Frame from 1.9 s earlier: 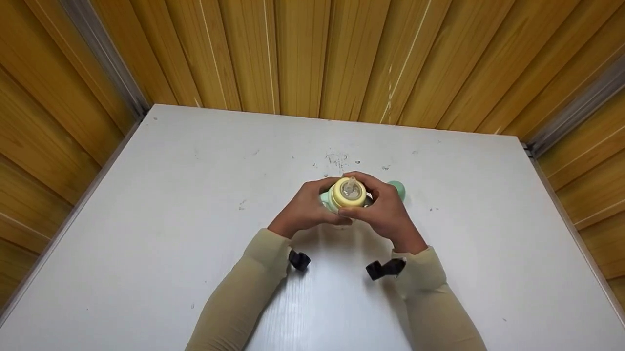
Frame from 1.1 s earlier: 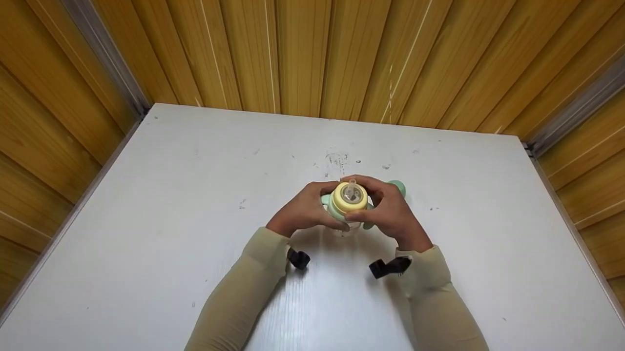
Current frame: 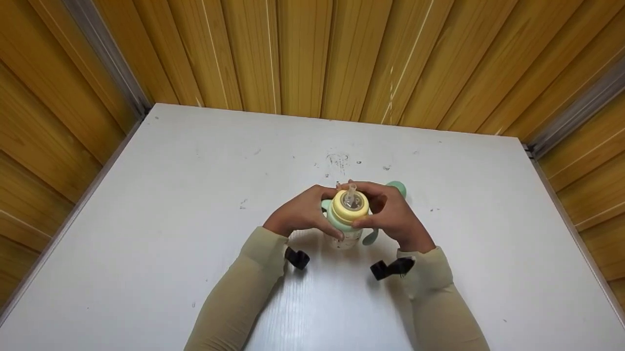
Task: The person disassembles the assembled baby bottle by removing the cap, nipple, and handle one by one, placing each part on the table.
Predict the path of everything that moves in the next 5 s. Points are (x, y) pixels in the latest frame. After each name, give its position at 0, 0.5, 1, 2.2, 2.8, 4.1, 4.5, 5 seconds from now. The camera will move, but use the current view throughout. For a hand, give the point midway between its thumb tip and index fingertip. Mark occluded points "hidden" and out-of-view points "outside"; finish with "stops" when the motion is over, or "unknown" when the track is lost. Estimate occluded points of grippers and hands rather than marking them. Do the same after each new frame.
baby bottle with yellow collar and green handles: (347, 214) (349, 207) (346, 194) (346, 192) (345, 192) (346, 198) (346, 194) (343, 190)
left hand: (354, 226) (357, 218) (358, 200) (358, 197) (357, 201) (357, 209) (357, 204) (355, 196)
right hand: (353, 208) (353, 202) (354, 190) (351, 186) (350, 188) (351, 193) (351, 189) (351, 184)

